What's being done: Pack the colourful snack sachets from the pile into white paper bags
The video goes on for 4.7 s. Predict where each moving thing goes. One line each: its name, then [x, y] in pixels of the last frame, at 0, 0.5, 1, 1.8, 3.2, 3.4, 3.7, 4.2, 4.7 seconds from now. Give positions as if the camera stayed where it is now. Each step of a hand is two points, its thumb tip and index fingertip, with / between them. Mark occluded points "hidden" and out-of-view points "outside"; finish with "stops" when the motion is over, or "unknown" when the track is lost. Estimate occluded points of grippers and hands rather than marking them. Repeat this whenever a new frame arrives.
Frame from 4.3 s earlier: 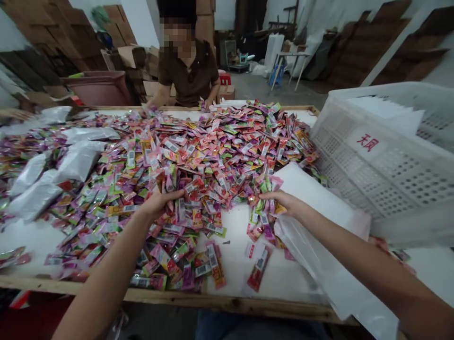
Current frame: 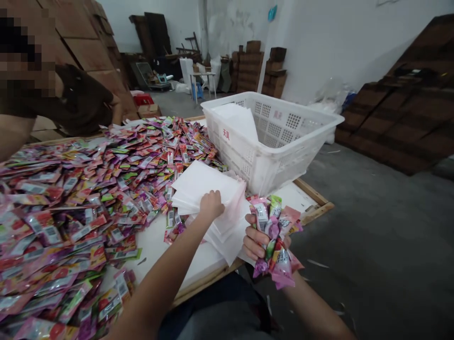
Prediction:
bunch of colourful snack sachets: [275, 241] [261, 238] [222, 250] [184, 263] [182, 254] [180, 256] [177, 258] [174, 256] [175, 261]
white paper bag: [208, 190] [209, 189] [143, 265] [134, 259] [135, 229] [134, 227] [128, 235] [135, 233] [160, 220]
left hand: [220, 203]/[216, 196] [221, 201]/[221, 197] [162, 280]/[165, 271] [164, 258]/[171, 260] [164, 254]/[169, 244] [162, 249]/[167, 249] [162, 254]/[166, 249] [161, 268]/[162, 264] [161, 279]/[165, 253]
right hand: [285, 245]/[252, 219] [267, 237]/[244, 225] unknown

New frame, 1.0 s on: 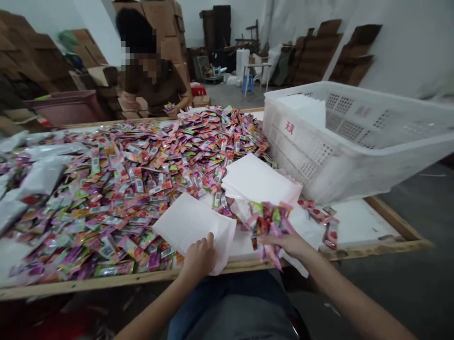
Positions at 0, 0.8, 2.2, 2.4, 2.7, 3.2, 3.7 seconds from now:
bunch of colourful snack sachets: [275, 243] [226, 241] [225, 233] [223, 234] [221, 235] [218, 232] [226, 236]
white paper bag: [194, 230] [189, 222] [192, 198] [192, 197] [187, 202] [190, 202] [215, 196]
left hand: [208, 247]/[210, 242] [212, 230]/[216, 234] [213, 227]/[217, 220] [211, 222]/[214, 224] [211, 227]/[213, 224] [207, 238]/[207, 235] [211, 246]/[215, 226]

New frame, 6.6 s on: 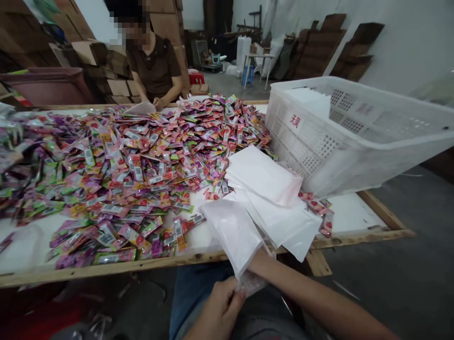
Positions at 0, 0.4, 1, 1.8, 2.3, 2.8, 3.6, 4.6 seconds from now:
white paper bag: [236, 236] [227, 235] [222, 242] [221, 238] [223, 230] [98, 155] outside outside
left hand: [247, 287]/[248, 304] [231, 287]/[236, 266] [211, 266]/[216, 262] [198, 276]/[208, 267] [207, 243]/[210, 249] [48, 151]/[99, 154] [170, 165]/[162, 160] [179, 180]/[183, 182]

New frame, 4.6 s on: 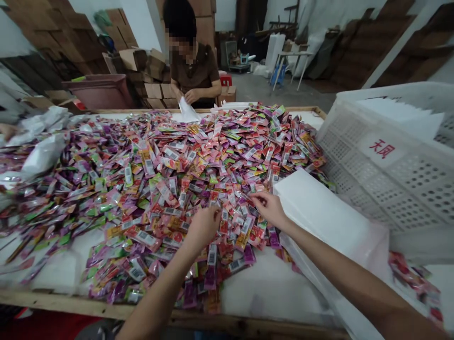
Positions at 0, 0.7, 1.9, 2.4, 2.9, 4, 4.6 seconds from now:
handful of colourful snack sachets: [216, 210] [208, 192] [213, 194] [212, 194] [215, 204] [202, 176] [203, 202]
handful of colourful snack sachets: [254, 197] [234, 186] [259, 189] [232, 185] [252, 198] [243, 209] [259, 196]
left hand: [218, 210]/[220, 210] [211, 199]/[209, 197] [211, 200]/[215, 189] [208, 198]/[209, 195] [211, 210]/[211, 205] [214, 179]/[206, 184] [197, 205]/[203, 199]
right hand: [252, 198]/[246, 197] [233, 193]/[237, 190] [251, 193]/[248, 193] [233, 190]/[232, 187] [248, 207]/[249, 204] [238, 216]/[244, 210] [248, 205]/[250, 197]

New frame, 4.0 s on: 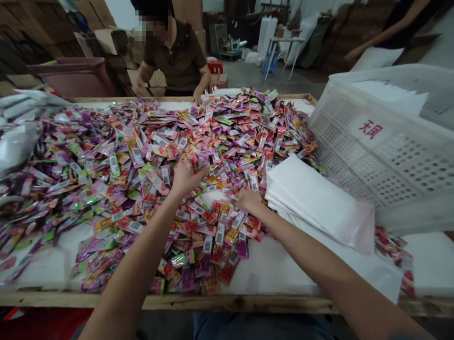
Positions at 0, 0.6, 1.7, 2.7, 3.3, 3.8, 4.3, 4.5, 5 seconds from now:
handful of colourful snack sachets: [194, 162] [196, 190] [197, 171] [223, 271] [238, 263] [228, 266] [181, 250] [187, 197] [224, 176]
handful of colourful snack sachets: [237, 196] [253, 182] [233, 176] [269, 226] [261, 247] [283, 245] [276, 188] [281, 161] [257, 178]
left hand: [206, 165]/[199, 171] [190, 193]/[196, 188] [202, 175]/[199, 171] [231, 281]/[220, 245] [231, 284]/[229, 249] [227, 285]/[225, 245] [201, 249]/[199, 249] [204, 205]/[204, 204] [220, 179]/[220, 174]
right hand: [233, 203]/[238, 197] [242, 191]/[244, 183] [238, 183]/[234, 175] [254, 235]/[258, 219] [262, 256]/[256, 241] [273, 254]/[270, 243] [262, 194]/[265, 190] [267, 167]/[273, 166] [255, 182]/[255, 177]

